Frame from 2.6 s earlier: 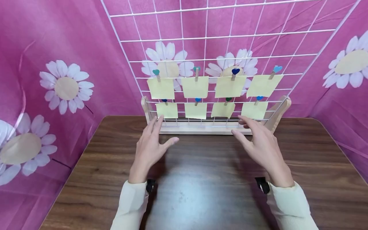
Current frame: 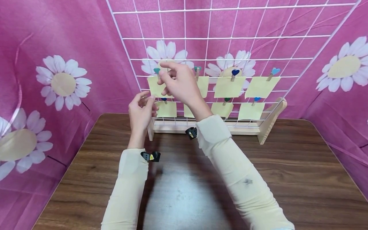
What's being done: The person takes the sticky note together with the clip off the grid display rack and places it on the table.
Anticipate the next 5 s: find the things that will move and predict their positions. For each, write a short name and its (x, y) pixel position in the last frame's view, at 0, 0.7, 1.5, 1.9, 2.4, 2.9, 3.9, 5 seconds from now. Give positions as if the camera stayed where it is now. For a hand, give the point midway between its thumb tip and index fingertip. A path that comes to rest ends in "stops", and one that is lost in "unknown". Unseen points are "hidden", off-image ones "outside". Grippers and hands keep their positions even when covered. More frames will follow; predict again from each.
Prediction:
yellow sticky note: (156, 88) (158, 89) (159, 90) (157, 89) (157, 89) (156, 91) (144, 103) (134, 115)
teal heart wooden clip: (157, 72) (156, 73) (156, 74) hidden hidden hidden (210, 88) (267, 114)
left hand: (155, 93) (157, 92) (156, 93) (156, 94) (157, 95) (157, 97) (138, 111) (129, 122)
right hand: (162, 66) (158, 70) (157, 69) (160, 70) (163, 70) (163, 66) (218, 83) (277, 111)

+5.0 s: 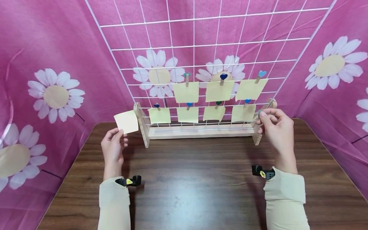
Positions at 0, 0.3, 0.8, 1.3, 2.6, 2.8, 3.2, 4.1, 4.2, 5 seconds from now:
yellow sticky note: (127, 122) (126, 125) (131, 131) (132, 133) (133, 140) stops
teal heart wooden clip: (258, 115) (267, 123) (276, 134) (276, 143) (276, 148) stops
left hand: (123, 130) (121, 132) (125, 136) (125, 138) (125, 143) (125, 143) (124, 142) (135, 129) (137, 127) (155, 119)
right hand: (267, 112) (276, 119) (285, 132) (284, 141) (285, 147) (287, 145) (286, 138) (258, 124) (251, 123) (224, 110)

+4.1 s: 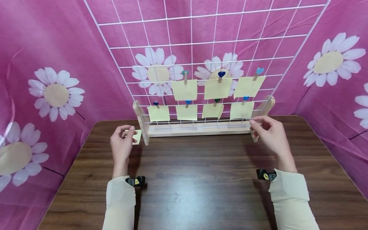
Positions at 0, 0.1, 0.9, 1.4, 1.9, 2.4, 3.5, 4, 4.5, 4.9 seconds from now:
left hand: (134, 127) (137, 125) (154, 117) (165, 107) (171, 101) (176, 99) (180, 98) stops
right hand: (256, 121) (249, 120) (222, 107) (206, 93) (199, 85) (191, 75) (187, 72) (186, 71) stops

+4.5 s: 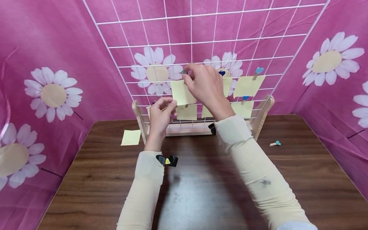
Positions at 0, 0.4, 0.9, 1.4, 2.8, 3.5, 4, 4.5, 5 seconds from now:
yellow sticky note: (182, 93) (181, 93) (181, 93) (179, 93) (164, 103) (142, 111) (132, 120) (131, 126) (129, 133)
teal heart wooden clip: (183, 73) (184, 74) (183, 73) (184, 74) (213, 91) (240, 101) (255, 113) (270, 119) (276, 132)
left hand: (179, 100) (179, 101) (178, 100) (177, 101) (157, 112) (135, 120) (125, 128) (123, 135) (120, 140)
right hand: (187, 69) (187, 70) (187, 73) (187, 72) (218, 88) (246, 100) (261, 109) (279, 116) (286, 130)

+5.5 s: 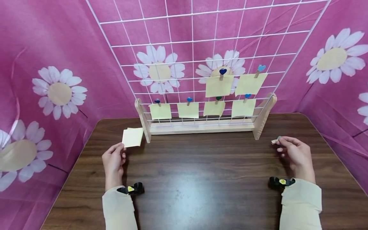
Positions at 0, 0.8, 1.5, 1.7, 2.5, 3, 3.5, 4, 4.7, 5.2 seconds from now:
left hand: (125, 145) (124, 148) (125, 149) (125, 149) (127, 138) (155, 123) (190, 111) (204, 100) (211, 95) (212, 96)
right hand: (286, 138) (284, 143) (284, 144) (284, 144) (287, 132) (280, 115) (262, 97) (241, 75) (225, 67) (227, 70)

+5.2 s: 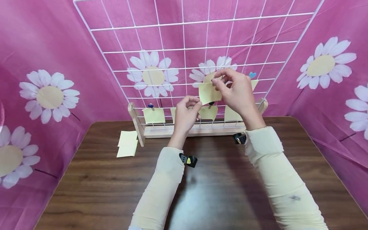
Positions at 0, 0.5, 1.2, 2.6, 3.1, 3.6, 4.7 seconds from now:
yellow sticky note: (210, 93) (209, 94) (210, 95) (188, 103) (181, 104) (175, 106) (165, 111)
navy heart wooden clip: (214, 82) (214, 82) (216, 79) (229, 89) (234, 94) (241, 99) (250, 108)
left hand: (205, 101) (204, 101) (204, 103) (182, 114) (175, 114) (169, 116) (159, 122)
right hand: (218, 76) (220, 78) (224, 74) (237, 85) (242, 89) (250, 94) (259, 105)

